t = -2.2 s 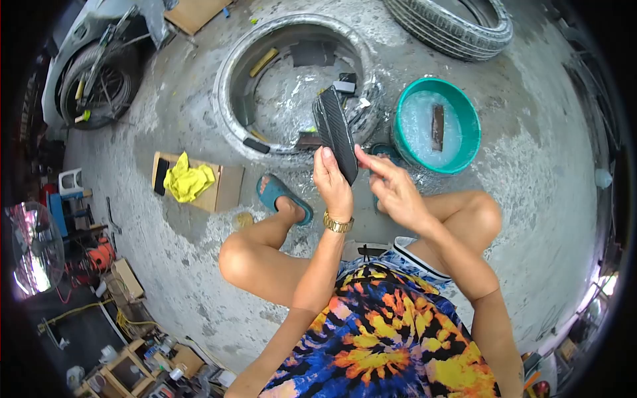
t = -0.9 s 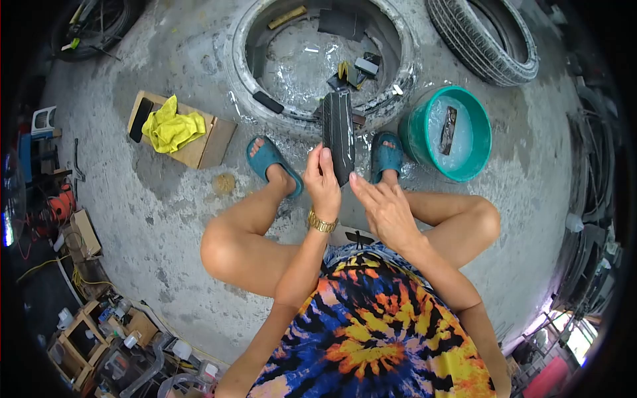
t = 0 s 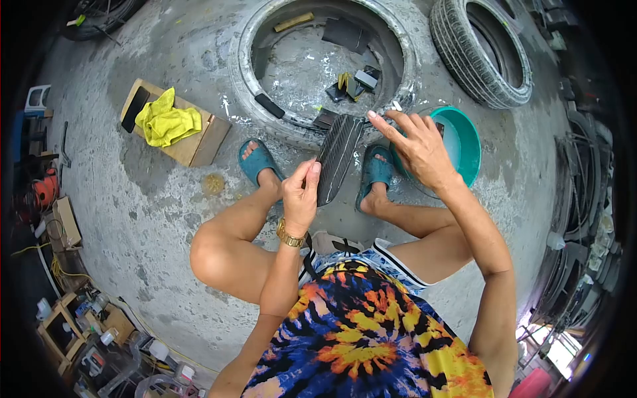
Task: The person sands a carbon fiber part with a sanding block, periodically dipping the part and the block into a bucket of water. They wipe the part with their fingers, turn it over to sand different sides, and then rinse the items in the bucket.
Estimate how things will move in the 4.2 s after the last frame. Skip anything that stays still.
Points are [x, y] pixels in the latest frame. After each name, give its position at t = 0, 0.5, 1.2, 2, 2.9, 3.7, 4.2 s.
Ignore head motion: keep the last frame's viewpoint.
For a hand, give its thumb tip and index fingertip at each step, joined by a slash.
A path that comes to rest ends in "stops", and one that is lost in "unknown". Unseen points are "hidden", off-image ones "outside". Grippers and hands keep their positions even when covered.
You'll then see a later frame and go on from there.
black carbon fiber part: [337, 157] [321, 152] [313, 157] [314, 156] [310, 158] [306, 167] [314, 177]
left hand: [316, 165]/[316, 160] [306, 162]/[308, 161] [303, 165]/[308, 170] [303, 165]/[307, 167] [303, 165]/[304, 162] [294, 168]/[302, 170] [302, 169]/[311, 174]
right hand: [400, 145]/[372, 115] [356, 203]/[330, 179] [337, 151]/[325, 122] [343, 200]/[325, 174] [344, 187]/[322, 161] [346, 206]/[324, 179] [338, 184]/[319, 164]

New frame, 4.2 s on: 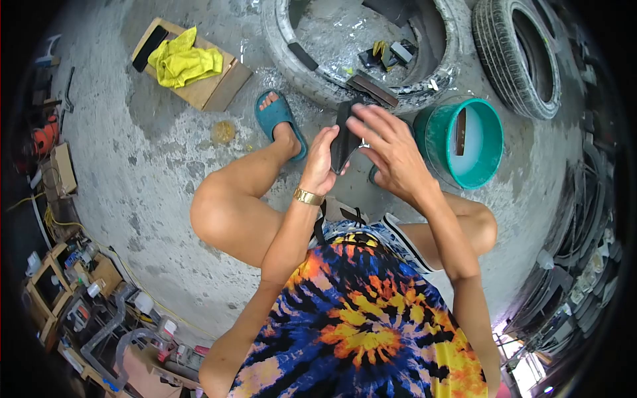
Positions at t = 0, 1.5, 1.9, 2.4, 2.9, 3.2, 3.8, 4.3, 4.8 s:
black carbon fiber part: [344, 137] [344, 126] [341, 124] [348, 128] [353, 124] [356, 125] [355, 123] [351, 118] [345, 124]
sanding block with dark sandpaper: [373, 90] [373, 90] [373, 90] [373, 90] [373, 90] [373, 90] [373, 90] [373, 90] [358, 80]
small white chalk stick: [433, 85] [414, 89] [348, 97] [355, 127] hidden hidden hidden [406, 95] [407, 95]
left hand: [334, 126]/[342, 134] [339, 127]/[344, 130] [332, 122]/[343, 132] [342, 125]/[346, 130] [343, 124]/[348, 125] [346, 126]/[352, 126] [348, 124]/[349, 122] [348, 117]/[351, 125] [335, 121]/[341, 127]
right hand: [372, 149]/[358, 123] [418, 92]/[416, 87] [353, 96]/[355, 97] [359, 129]/[365, 127] [353, 157]/[355, 155] [361, 139]/[362, 135] [363, 161]/[358, 149] [416, 94]/[414, 87] [347, 73]/[366, 62]

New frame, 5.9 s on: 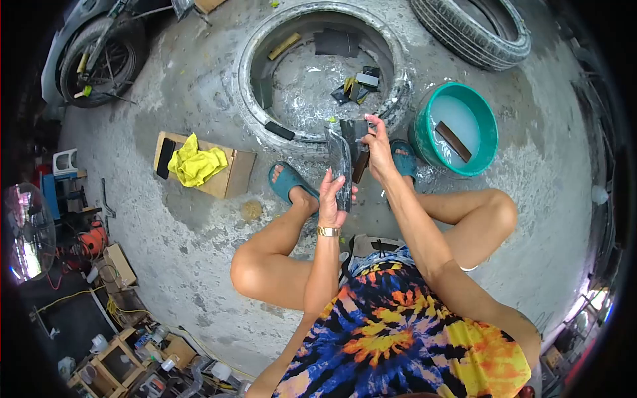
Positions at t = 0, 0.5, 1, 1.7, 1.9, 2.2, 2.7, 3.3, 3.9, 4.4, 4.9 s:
black carbon fiber part: [339, 164] [349, 175] [322, 169] [311, 171] [311, 172] [311, 171] [318, 171] [344, 169] [341, 165] [342, 163] [346, 164]
sanding block with dark sandpaper: [355, 139] [366, 140] [346, 144] [330, 149] [331, 150] [327, 151] [337, 143] [349, 151] [345, 144] [347, 141] [369, 180]
left hand: [343, 177]/[341, 169] [349, 184]/[348, 177] [320, 168]/[320, 165] [309, 174]/[311, 169] [308, 174]/[311, 166] [309, 172]/[309, 172] [312, 172]/[319, 171] [331, 164]/[345, 161] [331, 162]/[345, 157] [334, 159]/[350, 158] [336, 158]/[351, 157]
right hand: [362, 139]/[364, 117] [377, 145]/[384, 128] [387, 155]/[384, 152] [339, 139]/[332, 137] [345, 143]/[335, 140] [343, 155]/[332, 151] [345, 152]/[341, 144] [351, 160]/[351, 150] [345, 151]/[342, 143] [346, 153]/[344, 141] [366, 191]/[362, 181]

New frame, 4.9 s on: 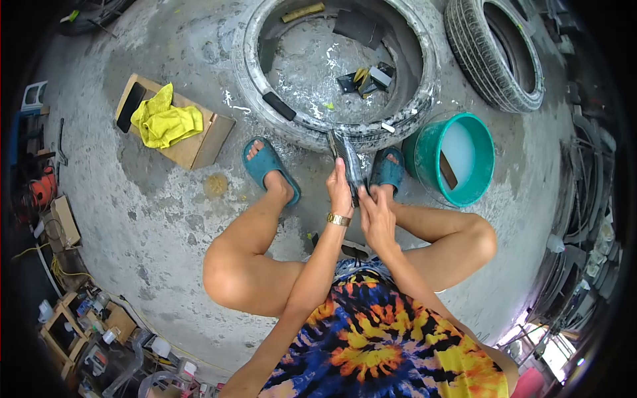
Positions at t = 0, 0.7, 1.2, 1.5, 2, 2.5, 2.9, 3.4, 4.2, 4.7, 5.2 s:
sanding block with dark sandpaper: [367, 189] [370, 192] [357, 150] [358, 142] [365, 166] [365, 174] [350, 140] [364, 182] [355, 157] [370, 194] [375, 206]
left hand: [337, 156]/[352, 158] [339, 151]/[354, 158] [340, 155]/[353, 165] [340, 157]/[354, 165] [342, 157]/[354, 168] [340, 157]/[354, 165] [341, 154]/[340, 155] [336, 154]/[333, 149] stops
right hand: [364, 201]/[362, 189] [368, 197]/[365, 183] [358, 168]/[356, 155] [356, 165]/[354, 149] [363, 180]/[361, 167] [364, 189]/[361, 172] [355, 146]/[352, 133] [366, 197]/[363, 184] [365, 177]/[361, 163] [378, 206]/[374, 194] [379, 218]/[374, 206]

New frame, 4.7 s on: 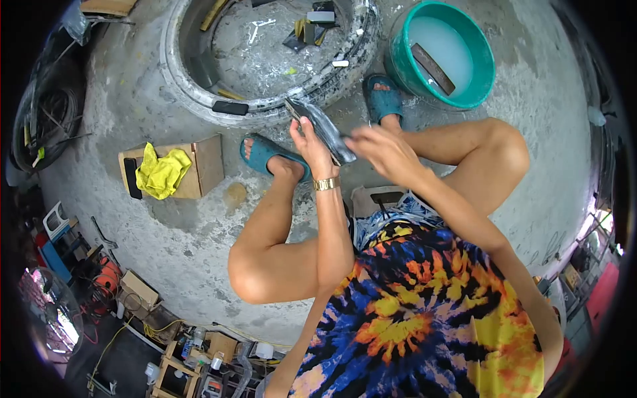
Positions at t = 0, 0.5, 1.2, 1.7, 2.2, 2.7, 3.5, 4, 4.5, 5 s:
sanding block with dark sandpaper: [352, 141] [362, 152] [333, 119] [356, 142] [332, 125] [312, 99] [338, 134] [313, 99] [344, 137] [310, 109]
left hand: [302, 116]/[301, 114] [301, 117]/[300, 115] [304, 119]/[302, 117] [301, 118]/[301, 115] [300, 121]/[301, 116] [312, 126]/[320, 129] [304, 128]/[320, 125] [306, 125]/[321, 133] [303, 127]/[318, 122] [300, 128]/[316, 120]
right hand: [363, 152]/[351, 142] [368, 164]/[356, 154] [352, 140]/[341, 131] [362, 151]/[349, 141] [343, 142]/[333, 127] [319, 113]/[313, 104] [344, 149]/[331, 136] [329, 125]/[318, 111] [346, 151]/[337, 139] [320, 125]/[309, 113]

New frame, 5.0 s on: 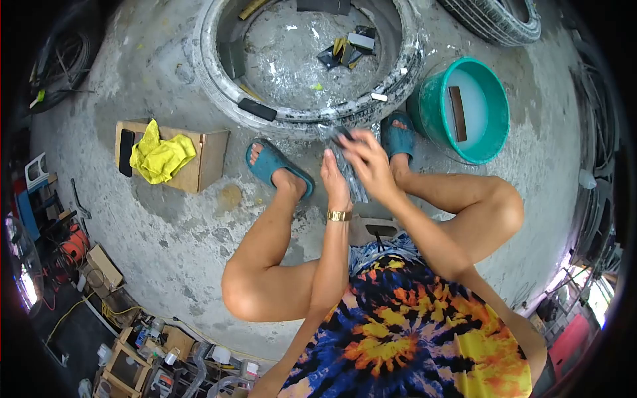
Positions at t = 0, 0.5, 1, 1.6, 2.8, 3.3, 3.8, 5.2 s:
black carbon fiber part: [344, 165] [345, 161] [344, 156] [346, 155] hidden [491, 94] [484, 94] [338, 144]
sanding block with dark sandpaper: [345, 135] [361, 145] [366, 165] [368, 161] hidden [503, 138] [510, 110] [358, 114]
left hand: [326, 150]/[343, 146] [326, 149]/[341, 149] [333, 146]/[342, 162] [331, 146]/[343, 158] [438, 110]/[431, 99] [500, 80]/[490, 90] [499, 72]/[487, 75] [328, 142]/[329, 136]
right hand: [350, 153]/[343, 139] [359, 159]/[354, 146] [366, 171]/[358, 153] [365, 174]/[360, 161] [465, 113]/[465, 112] [508, 144]/[505, 116] [519, 112]/[524, 83] [371, 128]/[365, 113]

